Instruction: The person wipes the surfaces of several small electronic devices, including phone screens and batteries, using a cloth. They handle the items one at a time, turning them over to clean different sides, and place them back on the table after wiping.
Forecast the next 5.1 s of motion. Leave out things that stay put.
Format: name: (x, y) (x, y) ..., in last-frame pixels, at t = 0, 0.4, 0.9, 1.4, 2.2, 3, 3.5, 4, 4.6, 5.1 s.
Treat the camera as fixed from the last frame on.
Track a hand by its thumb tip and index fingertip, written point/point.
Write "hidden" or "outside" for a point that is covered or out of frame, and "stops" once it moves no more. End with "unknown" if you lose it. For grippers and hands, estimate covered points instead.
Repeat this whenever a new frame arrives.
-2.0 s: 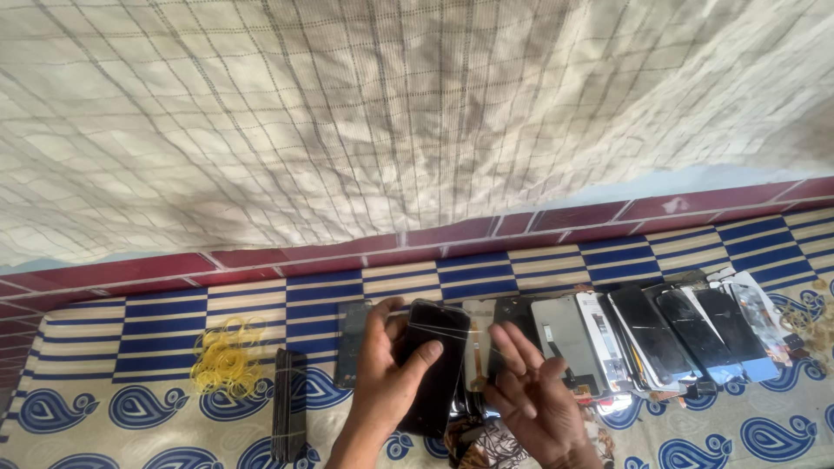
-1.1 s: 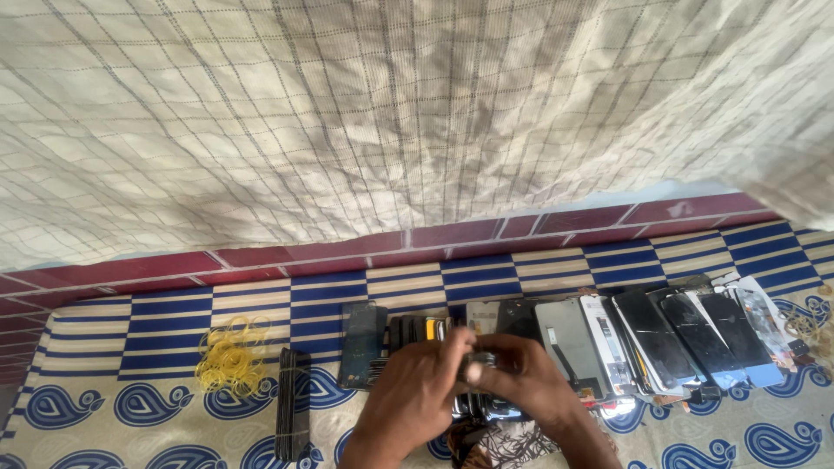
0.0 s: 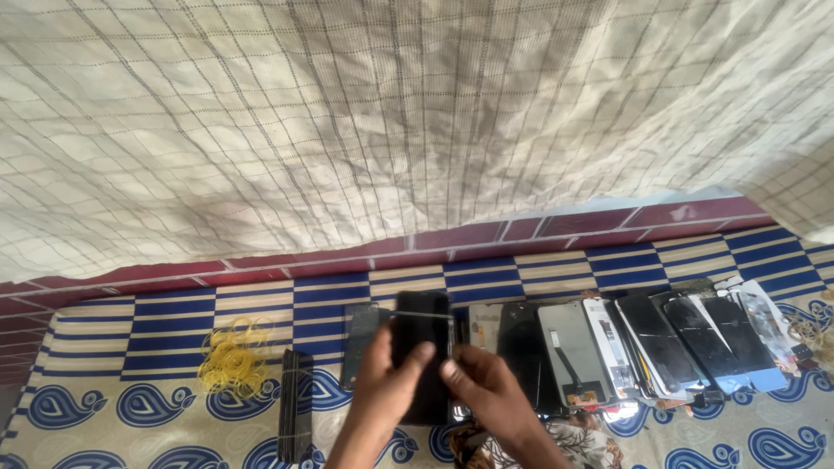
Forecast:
stack of black phone screens: (422, 357) (389, 356) (385, 351) (401, 348) (418, 343) (442, 392) (428, 385) (426, 373) (427, 360) (466, 375)
yellow rubber band: (421, 314) (374, 314) (369, 308) (380, 308) (378, 326) (396, 441) (383, 434) (382, 414) (394, 410) (399, 406)
yellow rubber band: hidden hidden hidden hidden hidden hidden (487, 367) (458, 373) (454, 340) (475, 368)
left hand: (431, 340)/(412, 324) (388, 341)/(382, 336) (383, 334)/(378, 323) (393, 328)/(390, 327) (406, 335)/(401, 329) (452, 390)/(433, 388) (438, 370)/(426, 375) (439, 353)/(436, 359) (434, 342)/(431, 333) (465, 378)/(457, 363)
right hand: (439, 366)/(432, 363) (403, 417)/(399, 380) (418, 413)/(415, 394) (442, 360)/(445, 365) (452, 359)/(454, 339) (507, 347)/(496, 319) (470, 424)/(487, 299) (474, 435)/(464, 376) (591, 360)/(488, 338) (491, 419)/(473, 341)

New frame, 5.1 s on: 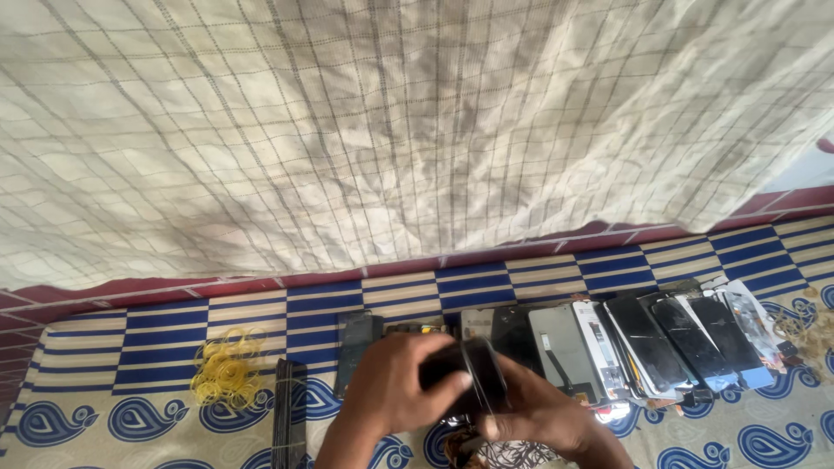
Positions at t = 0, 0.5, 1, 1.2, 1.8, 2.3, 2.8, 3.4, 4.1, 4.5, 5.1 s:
stack of black phone screens: (461, 380) (422, 360) (471, 385) (480, 390) (468, 374) (440, 364) (467, 364) (456, 357) (460, 370) (408, 346) (354, 375)
yellow rubber band: (396, 413) (401, 409) hidden hidden hidden (426, 415) (468, 414) (461, 408) (450, 425) (396, 394) (351, 423)
yellow rubber band: (470, 374) (471, 342) (476, 373) (487, 380) (476, 363) (460, 333) (478, 331) (465, 326) (471, 335) (417, 306) (356, 332)
left hand: (461, 384)/(453, 369) (418, 326)/(428, 336) (469, 399)/(462, 353) (471, 409)/(471, 366) (470, 380)/(453, 345) (442, 333)/(441, 339) (463, 330)/(464, 333) (451, 327)/(455, 329) (461, 335)/(459, 340) (407, 315)/(402, 319) (350, 338)/(351, 353)
right hand: (486, 424)/(468, 346) (579, 377)/(536, 361) (534, 357)/(467, 373) (509, 360)/(473, 367) (489, 390)/(488, 376) (568, 384)/(545, 399) (557, 331)/(536, 308) (551, 325)/(533, 330) (501, 335)/(491, 338) (439, 364)/(436, 355) (406, 396)/(395, 398)

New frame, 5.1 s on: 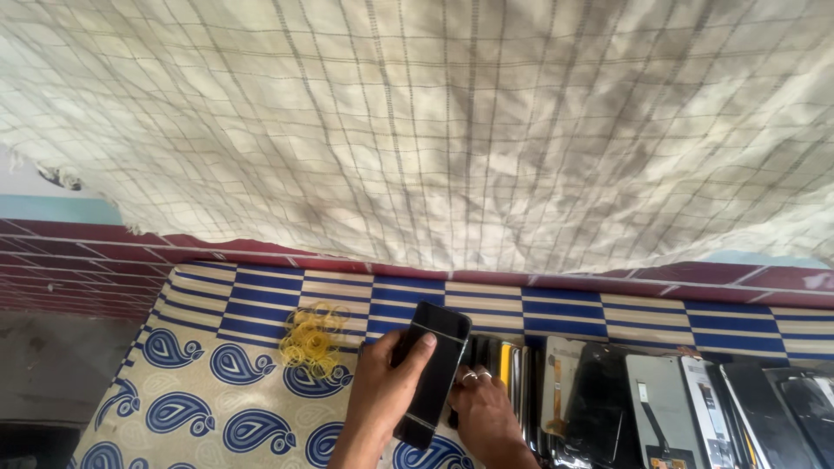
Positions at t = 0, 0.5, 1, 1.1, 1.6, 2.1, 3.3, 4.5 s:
stack of black phone screens: (430, 374) (442, 366) (501, 373) (508, 375) (506, 364) (550, 415) (471, 328) (562, 391)
yellow rubber band: (420, 421) (445, 410) (508, 416) (510, 419) (514, 408) hidden hidden hidden
yellow rubber band: (439, 332) (446, 324) (505, 330) (514, 334) (506, 321) (559, 382) (448, 284) hidden
yellow rubber band: hidden hidden (529, 366) (531, 367) (553, 386) (579, 371) hidden (564, 370)
left hand: (433, 337)/(429, 351) (446, 339)/(406, 305) (522, 379)/(524, 353) (527, 378)/(525, 366) (519, 357)/(521, 355) (572, 397)/(559, 352) (446, 295)/(454, 292) (575, 377)/(553, 333)
right hand: (467, 406)/(455, 404) (516, 344)/(512, 354) (537, 369)/(529, 370) (538, 371)/(529, 378) (564, 414)/(548, 361) (540, 408)/(590, 328) unknown

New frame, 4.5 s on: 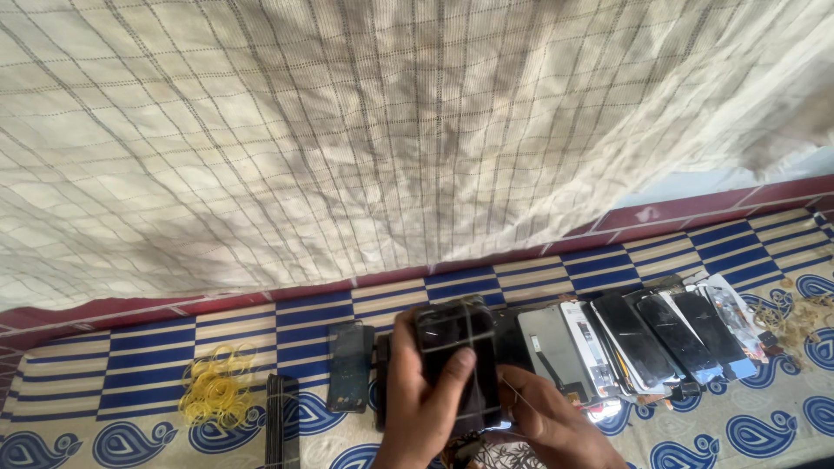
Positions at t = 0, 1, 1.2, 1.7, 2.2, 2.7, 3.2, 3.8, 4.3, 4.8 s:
stack of black phone screens: (460, 366) (462, 396) (460, 396) (477, 402) (467, 387) (422, 353) (434, 356) (441, 360) stops
yellow rubber band: (470, 345) (483, 380) (483, 380) (498, 385) (485, 358) (435, 338) (445, 342) (447, 350) (443, 354) (443, 358)
left hand: (465, 350)/(445, 316) (469, 401)/(450, 353) (472, 410)/(455, 358) (484, 417)/(473, 364) (470, 386)/(458, 345) (391, 320)/(380, 317) (399, 323)/(388, 319) (396, 320)/(395, 321) (359, 322)/(376, 320) (360, 323)/(377, 321)
right hand: (532, 402)/(500, 377) (507, 362)/(475, 345) (499, 378)/(478, 347) (487, 407)/(495, 362) (471, 407)/(483, 346) (484, 392)/(505, 360) (494, 391)/(507, 368) (503, 378)/(513, 358) (497, 376)/(506, 358) (497, 379)/(506, 360)

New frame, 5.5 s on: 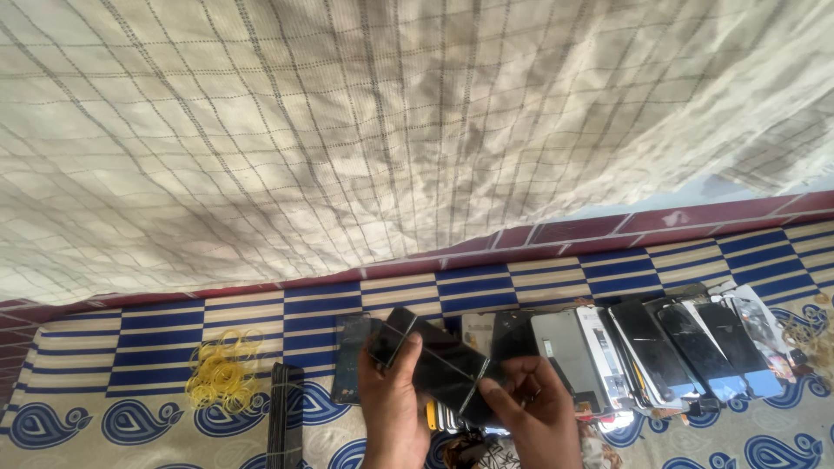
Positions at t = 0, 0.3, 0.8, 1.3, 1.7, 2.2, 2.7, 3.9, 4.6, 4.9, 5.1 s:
stack of black phone screens: (438, 366) (389, 369) (370, 405) (388, 404) (404, 383) (408, 386) (336, 376) (413, 414) (406, 391) (398, 360) (421, 376)
yellow rubber band: hidden hidden hidden hidden hidden hidden (285, 367) hidden (449, 351) (454, 394) (452, 384)
left hand: (414, 336)/(394, 329) (367, 343)/(348, 334) (352, 372)/(338, 365) (355, 365)/(338, 356) (253, 383)/(258, 370) (274, 373)/(274, 375) (284, 363)/(292, 355) (396, 375)/(408, 378) (386, 348)/(386, 346) (373, 321)/(370, 319) (402, 335)/(398, 331)
right hand: (486, 382)/(498, 370) (450, 389)/(455, 383) (394, 395)/(404, 386) (403, 397)/(410, 393) (416, 380)/(420, 380) (422, 388)/(421, 376) (348, 380)/(350, 373) (422, 374)/(419, 364) (470, 387)/(457, 347) (422, 449)/(459, 340) (415, 439)/(453, 325)

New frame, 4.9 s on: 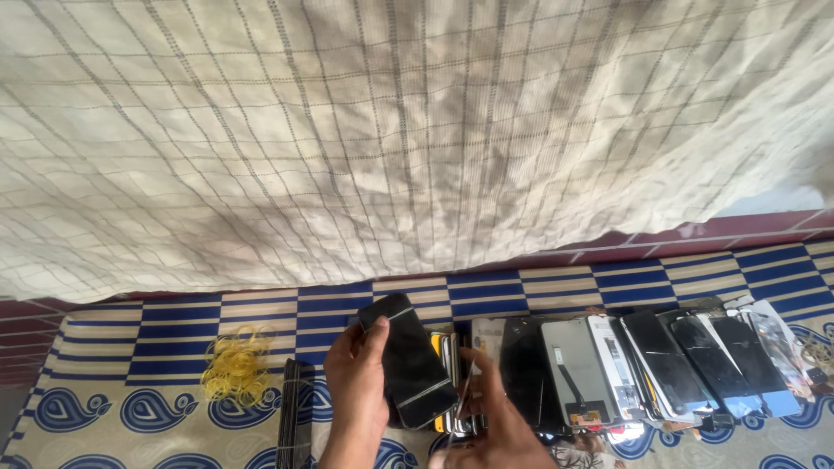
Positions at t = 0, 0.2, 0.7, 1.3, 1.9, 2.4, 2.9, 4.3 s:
stack of black phone screens: (407, 361) (429, 377) (489, 406) (471, 385) (453, 389) (413, 398) (286, 401) (281, 402)
yellow rubber band: (461, 397) (459, 386) (493, 397) (471, 374) (448, 360) hidden hidden hidden
left hand: (384, 321)/(381, 319) (412, 336)/(408, 332) (493, 379)/(482, 353) (466, 345)/(452, 326) (467, 382)/(446, 369) (431, 398)/(411, 385) (301, 391)/(296, 382) (307, 406)/(266, 401)
right hand: (427, 449)/(468, 343) (420, 438)/(462, 328) (486, 368)/(491, 329) (492, 387)/(499, 369) (467, 406)/(473, 390) (429, 438)/(428, 398) (397, 431)/(391, 389) (382, 418)/(388, 398)

